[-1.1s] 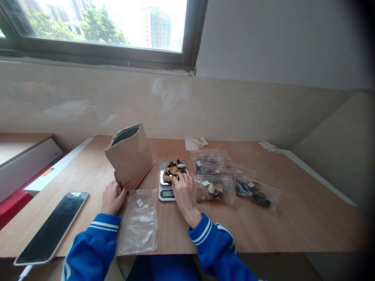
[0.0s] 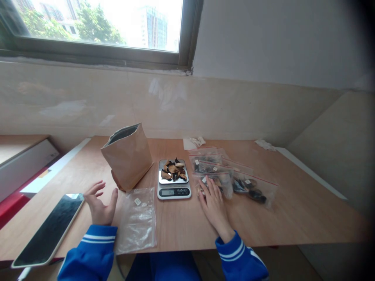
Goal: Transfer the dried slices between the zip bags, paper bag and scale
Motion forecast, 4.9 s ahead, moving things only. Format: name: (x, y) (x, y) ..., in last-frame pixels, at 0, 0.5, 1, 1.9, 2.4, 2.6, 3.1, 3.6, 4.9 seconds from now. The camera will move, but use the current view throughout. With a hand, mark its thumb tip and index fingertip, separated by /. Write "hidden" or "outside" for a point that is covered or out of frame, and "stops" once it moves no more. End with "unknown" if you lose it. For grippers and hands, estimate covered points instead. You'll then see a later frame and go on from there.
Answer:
clear zip bag with white label: (137, 220) (140, 216) (142, 207) (149, 186) (149, 186) (150, 187) (150, 188) (150, 189) (152, 186)
handful of dried slices: (173, 170) (173, 170) (173, 170) (172, 170) (172, 169) (171, 168) (171, 168) (165, 172) (167, 165)
left hand: (119, 190)/(104, 183) (155, 218)/(154, 208) (145, 216)/(146, 211) (139, 182)/(138, 183) (140, 183)/(139, 184) (141, 183)/(139, 183) (141, 182)/(141, 182) stops
right hand: (202, 194)/(200, 181) (204, 191)/(199, 182) (152, 211)/(153, 212) (181, 177)/(177, 165) (180, 177)/(176, 172) (182, 174)/(178, 172) (182, 164)/(183, 164) (163, 166)/(162, 164) (165, 167)/(165, 163)

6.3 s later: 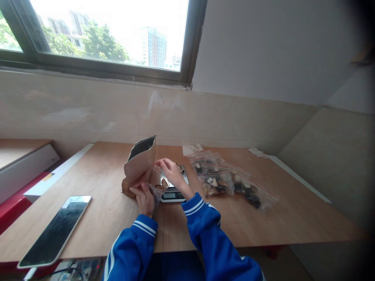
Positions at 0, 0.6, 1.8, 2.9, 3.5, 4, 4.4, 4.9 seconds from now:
clear zip bag with white label: (155, 188) (147, 187) (151, 189) (163, 200) (167, 207) (169, 209) (170, 211) (172, 211)
small bunch of dried slices: (181, 169) (174, 171) (156, 184) hidden hidden hidden hidden hidden
left hand: (144, 183)/(137, 181) (134, 186)/(133, 180) (140, 183)/(138, 179) (146, 191)/(143, 184) (148, 198)/(149, 194) (150, 202)/(150, 201) (151, 204)/(151, 201) (154, 204)/(153, 203)
right hand: (159, 162)/(154, 165) (171, 173)/(171, 169) (154, 178)/(149, 172) (175, 195)/(174, 191) (193, 194)/(184, 195) (197, 199)/(191, 196) (199, 199)/(193, 198) (203, 200)/(194, 200)

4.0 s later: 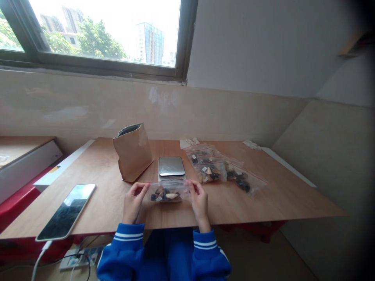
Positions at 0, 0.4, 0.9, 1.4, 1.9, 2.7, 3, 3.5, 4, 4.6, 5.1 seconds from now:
left hand: (149, 186)/(149, 186) (150, 188)/(150, 186) (152, 188)/(152, 188) (155, 190)/(154, 190) (153, 189)/(152, 189) (153, 189)/(152, 188) (155, 190)/(155, 188) (157, 190)/(157, 189) (160, 191)/(159, 190) (161, 191)/(161, 190) (162, 193)/(162, 191)
right hand: (191, 183)/(186, 182) (193, 184)/(188, 184) (196, 184)/(189, 185) (190, 188)/(190, 187) (189, 188)/(188, 188) (189, 187)/(188, 187) (188, 188)/(187, 186) (187, 188)/(186, 187) (187, 189)/(186, 185) (184, 189)/(183, 189) (179, 194)/(180, 189)

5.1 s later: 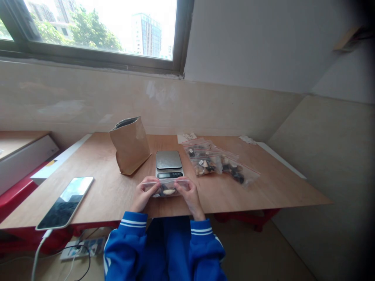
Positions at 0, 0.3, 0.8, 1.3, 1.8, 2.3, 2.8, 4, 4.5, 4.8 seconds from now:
brown paper bag: (130, 146) (130, 146) (130, 146) (130, 146) (130, 146) (130, 146) (130, 146) (130, 146) (137, 145) (138, 146)
clear zip bag with white label: (166, 188) (166, 190) (167, 190) (166, 191) (166, 192) (166, 191) (178, 188) (214, 179) (211, 178) (211, 177)
left hand: (159, 184)/(159, 183) (161, 185)/(162, 185) (161, 185)/(162, 185) (164, 186)/(164, 187) (164, 187)/(165, 187) (164, 186)/(165, 186) (147, 181)/(151, 183) (131, 171)/(116, 165) (131, 167)/(128, 163) unknown
right hand: (176, 185)/(176, 181) (175, 184)/(173, 184) (175, 185)/(175, 186) (171, 186)/(170, 187) (169, 187)/(167, 185) (170, 184)/(169, 186) (193, 178)/(187, 177) (215, 173)/(215, 166) stops

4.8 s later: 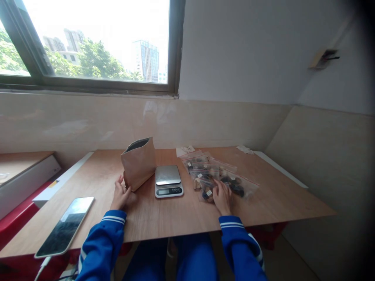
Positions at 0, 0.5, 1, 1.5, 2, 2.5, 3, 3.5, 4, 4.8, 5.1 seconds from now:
clear zip bag with white label: (212, 192) (213, 193) (214, 192) (215, 192) (216, 200) (212, 211) (179, 178) (147, 192) (151, 202) (160, 198) (166, 201)
right hand: (217, 188)/(215, 181) (217, 188)/(216, 182) (218, 186)/(217, 186) (221, 189)/(223, 185) (220, 194)/(222, 189) (217, 199)/(219, 202) (181, 179)/(180, 181) (151, 196)/(150, 194) (156, 198)/(159, 206) (175, 188)/(174, 201) (182, 190)/(178, 191)

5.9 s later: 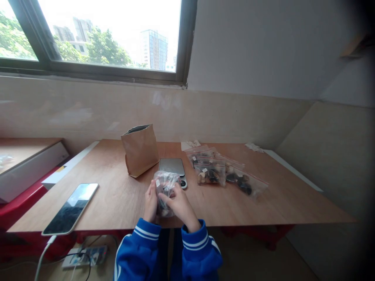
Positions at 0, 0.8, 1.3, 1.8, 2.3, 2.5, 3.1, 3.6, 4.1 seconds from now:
clear zip bag with white label: (166, 194) (164, 193) (155, 187) (148, 182) stops
dark dried slice: hidden (167, 199) (166, 180) (153, 124) (139, 129) (140, 131) (138, 134) hidden hidden
right hand: (161, 194)/(161, 182) (158, 200)/(158, 189) (160, 181)/(160, 178) (147, 122)/(148, 121) (137, 131)/(134, 130) (139, 134)/(134, 132) (132, 135)/(138, 139) (125, 137)/(140, 141) (141, 136)/(140, 139)

